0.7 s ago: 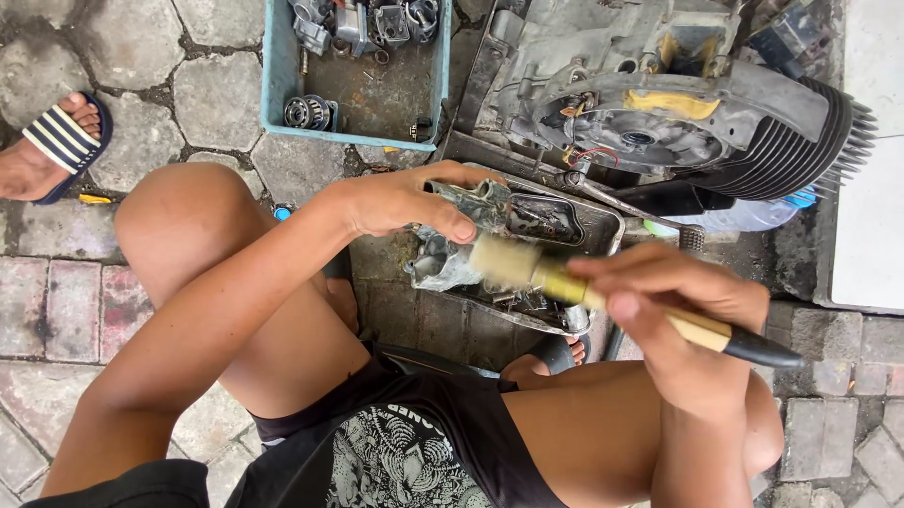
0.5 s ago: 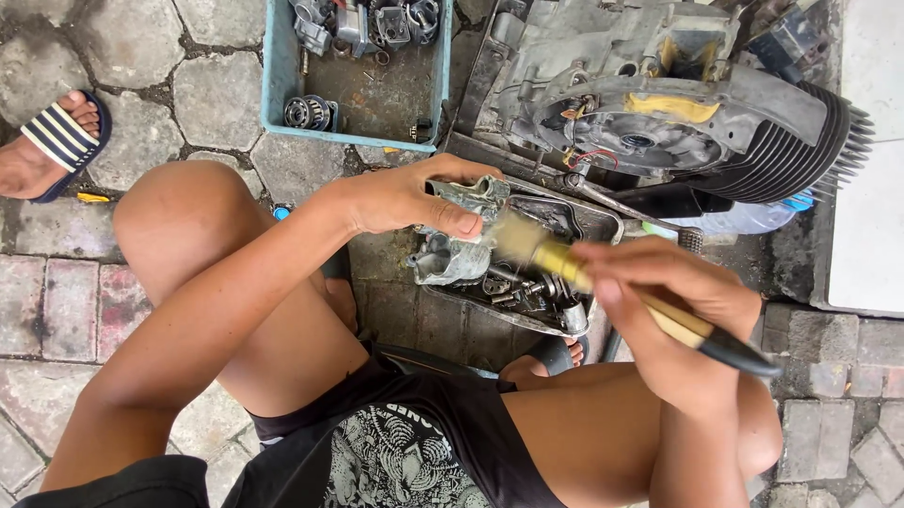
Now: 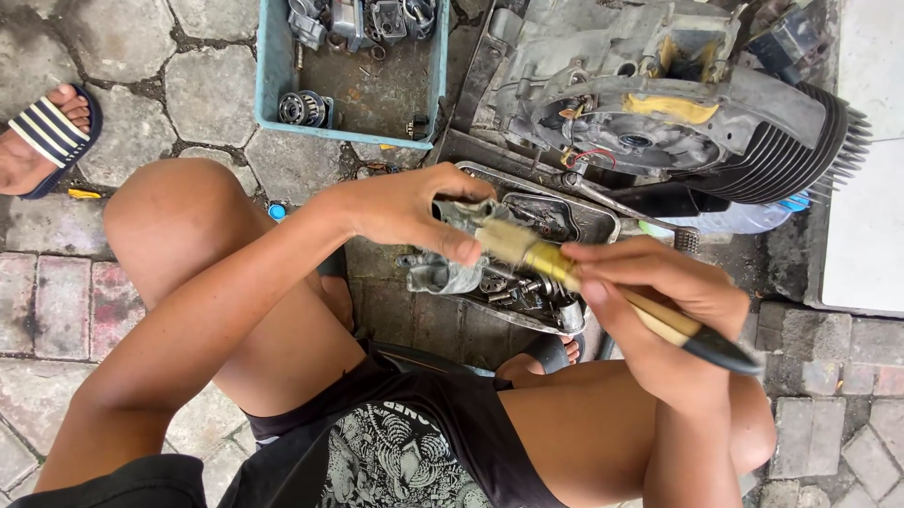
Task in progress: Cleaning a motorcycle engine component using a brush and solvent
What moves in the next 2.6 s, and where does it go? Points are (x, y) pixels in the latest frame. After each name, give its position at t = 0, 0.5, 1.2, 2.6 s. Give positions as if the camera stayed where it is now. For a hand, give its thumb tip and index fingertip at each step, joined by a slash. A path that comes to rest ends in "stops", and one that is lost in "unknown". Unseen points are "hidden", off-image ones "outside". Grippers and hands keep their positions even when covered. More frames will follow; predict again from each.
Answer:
gray metal engine component: (455, 244) (479, 226) stops
wooden paintbrush with black handle tip: (619, 296) (592, 266) (580, 285) (562, 312)
left hand: (469, 253)/(491, 191) (509, 275)/(482, 194) (518, 245)/(488, 181) (497, 254)/(524, 153)
right hand: (583, 282)/(580, 275) (565, 247)/(564, 241) (547, 274)/(551, 260) (538, 303)/(529, 294)

